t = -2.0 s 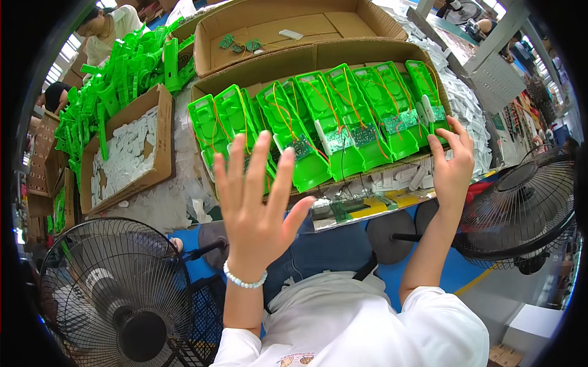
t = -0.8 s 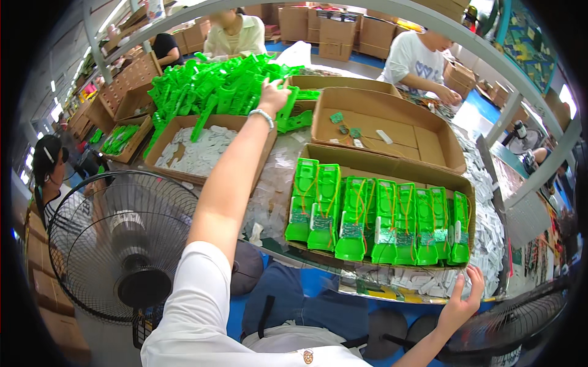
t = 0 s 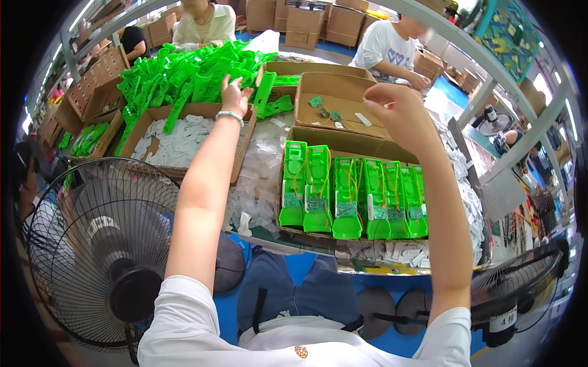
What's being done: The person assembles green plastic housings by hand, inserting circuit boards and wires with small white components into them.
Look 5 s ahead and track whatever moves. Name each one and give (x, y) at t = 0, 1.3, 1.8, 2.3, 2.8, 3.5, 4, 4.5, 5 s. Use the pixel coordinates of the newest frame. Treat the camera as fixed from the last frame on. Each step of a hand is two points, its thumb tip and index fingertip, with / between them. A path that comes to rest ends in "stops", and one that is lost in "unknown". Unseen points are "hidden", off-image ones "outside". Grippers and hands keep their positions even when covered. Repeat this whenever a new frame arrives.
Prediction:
green plastic housing: hidden (235, 88) (237, 126) (253, 174) (234, 179) (243, 180) (297, 194) (312, 200) (312, 204)
circuit board with wires and white component: hidden (349, 43) (322, 83) (320, 166) (316, 225) (317, 218) (299, 236) (310, 235) (308, 240)
left hand: (240, 78)/(229, 74) (238, 108)/(231, 85) (237, 155)/(225, 117) (253, 242)/(210, 130) (229, 208)/(244, 152) (299, 223)/(281, 194) (275, 195)/(297, 182) (294, 223)/(290, 184) (288, 238)/(286, 193)
right hand: (370, 103)/(370, 98) (349, 44)/(353, 44) (337, 78)/(335, 72) (330, 160)/(331, 156) (337, 221)/(340, 208) (334, 226)/(332, 214) (320, 233)/(319, 225) (326, 231)/(329, 220) (323, 238)/(328, 225)

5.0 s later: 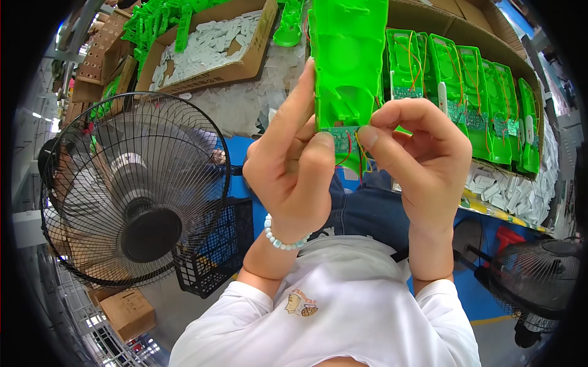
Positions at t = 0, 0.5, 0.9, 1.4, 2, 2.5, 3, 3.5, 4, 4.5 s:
green plastic housing: (347, 81) (339, 98) (356, 111) (315, 103) (358, 158) (357, 190) (339, 176) (297, 143) (272, 187) (238, 200)
circuit board with wires and white component: (342, 140) (337, 153) (348, 162) (314, 125) (339, 208) (329, 246) (321, 228) (302, 206) (275, 227) (248, 232)
left hand: (312, 138)/(298, 64) (311, 144)/(306, 74) (323, 149)/(321, 85) (238, 81)/(324, 33) (328, 165)/(350, 130) (308, 197)/(354, 159) (303, 198)/(306, 156) (266, 172)/(274, 123) (258, 210)/(277, 176) (224, 216)/(243, 190)
right hand: (368, 138)/(376, 116) (363, 139)/(364, 100) (371, 163)/(365, 123) (352, 208)/(345, 175) (412, 131)/(431, 122) (386, 137)/(387, 101) (346, 182)/(336, 148) (286, 148)/(284, 94) (204, 57)/(210, 45) (218, 62)/(220, 59)

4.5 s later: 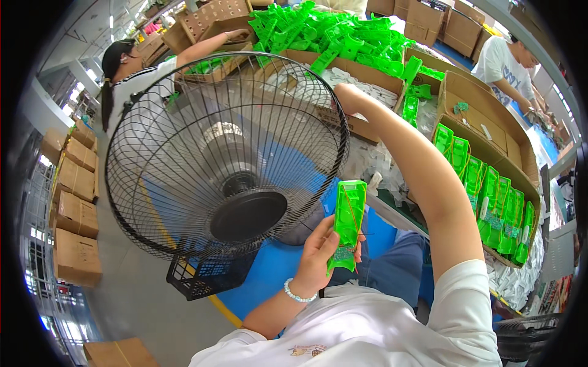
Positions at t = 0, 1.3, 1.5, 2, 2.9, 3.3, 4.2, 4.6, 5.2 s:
green plastic housing: (348, 225) (411, 210) (411, 211) (414, 214) (393, 189) (408, 198) (427, 201) (429, 198) (441, 201)
circuit board with wires and white component: (344, 253) (421, 231) (421, 230) (418, 225) (411, 216) (435, 234) (428, 221) (432, 224) (441, 234)
white oval side plate: hidden (432, 239) (433, 238) (427, 234) (401, 212) (426, 235) (423, 211) (426, 215) (433, 223)
left hand: (334, 232)/(349, 219) (428, 208)/(427, 185) (428, 208)/(426, 186) (425, 214)/(425, 188) (398, 192)/(414, 179) (430, 230)/(429, 191) (420, 194)/(437, 188) (422, 196)/(437, 186) (437, 202)/(451, 185)
right hand: (334, 108)/(335, 106) (436, 241)/(442, 224) (436, 239)/(443, 224) (431, 234)/(435, 221) (430, 242)/(449, 223) (419, 250)/(441, 234) (424, 237)/(440, 214) (425, 240)/(443, 218) (449, 243)/(453, 217)

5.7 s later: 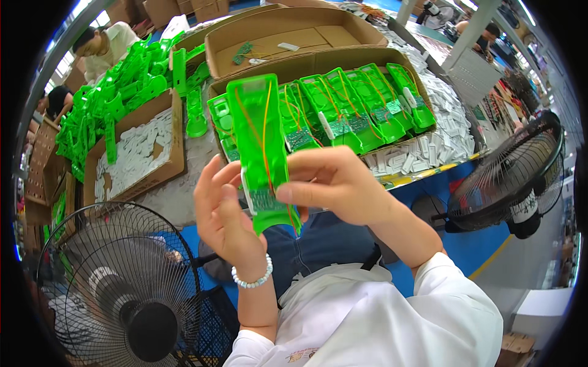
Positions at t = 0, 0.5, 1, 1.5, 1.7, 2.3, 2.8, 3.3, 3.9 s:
green plastic housing: (263, 151) (406, 21) (285, 37) (267, 81) (282, 77) stops
circuit board with wires and white component: (267, 199) (290, 101) (307, 40) hidden hidden hidden hidden hidden hidden
green housing with wired circuit board: (372, 107) (372, 107) (372, 107) (372, 107) (372, 107) (380, 105) (260, 194) (214, 220) (227, 265)
left hand: (222, 186)/(214, 157) (219, 184)/(214, 163) (232, 186)/(230, 167) (210, 208)/(206, 190) (208, 208)/(206, 190) (245, 194)/(246, 175) (230, 222)/(251, 176) (200, 241)/(210, 207) (226, 280)/(218, 247)
right hand: (284, 196)/(270, 180) (435, 12)/(426, 3) (323, 40)/(318, 32) (297, 63)/(293, 62) (310, 35)/(315, 31) (405, 119)/(409, 120) (318, 209)/(323, 204) (211, 94)/(222, 88) (158, 136)/(154, 132)

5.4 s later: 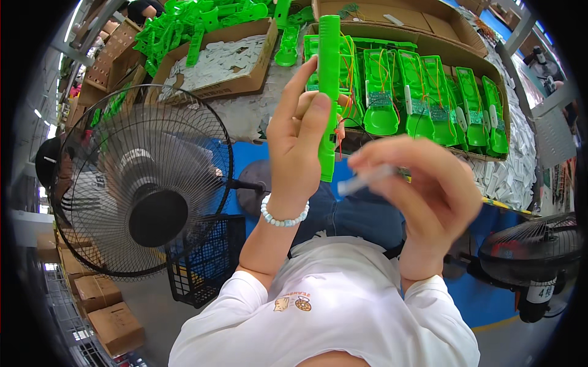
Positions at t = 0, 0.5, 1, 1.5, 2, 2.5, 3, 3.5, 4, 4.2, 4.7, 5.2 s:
green housing with wired circuit board: (328, 97) (336, 99) (342, 105) (316, 107) (313, 102) (296, 105) (311, 114) (310, 122) (317, 119) (319, 118) (333, 118) (337, 105)
white oval side plate: (366, 179) (357, 132) (345, 132) (331, 133) (323, 128) (278, 122) (298, 137) (295, 141) (302, 133) (304, 135) (316, 134) (338, 148)
left hand: (318, 95)/(313, 64) (325, 92)/(327, 70) (327, 109)/(323, 81) (302, 111)/(293, 78) (307, 109)/(300, 77) (262, 98)/(301, 78) (282, 109)/(316, 86) (282, 122)/(314, 102) (294, 130)/(296, 89) (297, 141)/(288, 91) (313, 144)/(304, 93) (332, 165)/(313, 100)
right hand: (386, 177)/(387, 159) (366, 132)/(369, 114) (354, 128)/(357, 110) (338, 129)/(338, 130) (328, 125)/(327, 125) (340, 155)/(347, 131) (322, 162)/(330, 128) (319, 166)/(320, 140) (325, 167)/(327, 135) (328, 167)/(328, 136) (337, 174)/(337, 140) (351, 186)/(373, 131)

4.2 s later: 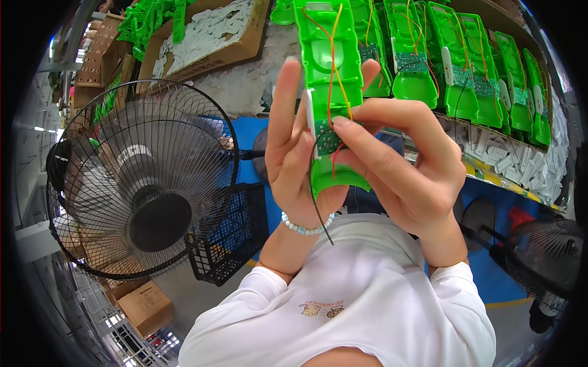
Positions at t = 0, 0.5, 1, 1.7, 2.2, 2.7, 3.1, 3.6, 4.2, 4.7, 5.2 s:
green housing with wired circuit board: (332, 92) (353, 90) (361, 73) (535, 80) (508, 76) (508, 76) (508, 76) (508, 76) (508, 76) hidden hidden
white oval side plate: (311, 119) (329, 116) (363, 141) (525, 94) hidden hidden hidden hidden hidden hidden hidden
green housing with wired circuit board: (481, 72) (481, 72) (481, 72) (481, 72) (481, 72) (537, 75) (482, 63) (482, 63) (482, 63) (482, 63) hidden
green plastic housing: outside outside outside outside outside outside outside outside outside outside (246, 92)
left hand: (301, 131)/(282, 56) (325, 134)/(307, 56) (354, 165)/(319, 70) (352, 119)/(361, 79) (297, 102)/(304, 78) (276, 108)/(278, 85) (271, 100)/(272, 79) (268, 15)/(272, 3) outside outside (278, 105)/(242, 92)
right hand: (349, 158)/(347, 120) (360, 167)/(360, 125) (380, 190)/(414, 115) (520, 119)/(544, 106) (496, 119)/(505, 115) (538, 127)/(536, 126) (496, 112)/(500, 109) (514, 119)/(516, 106) (523, 136)/(527, 132) unknown

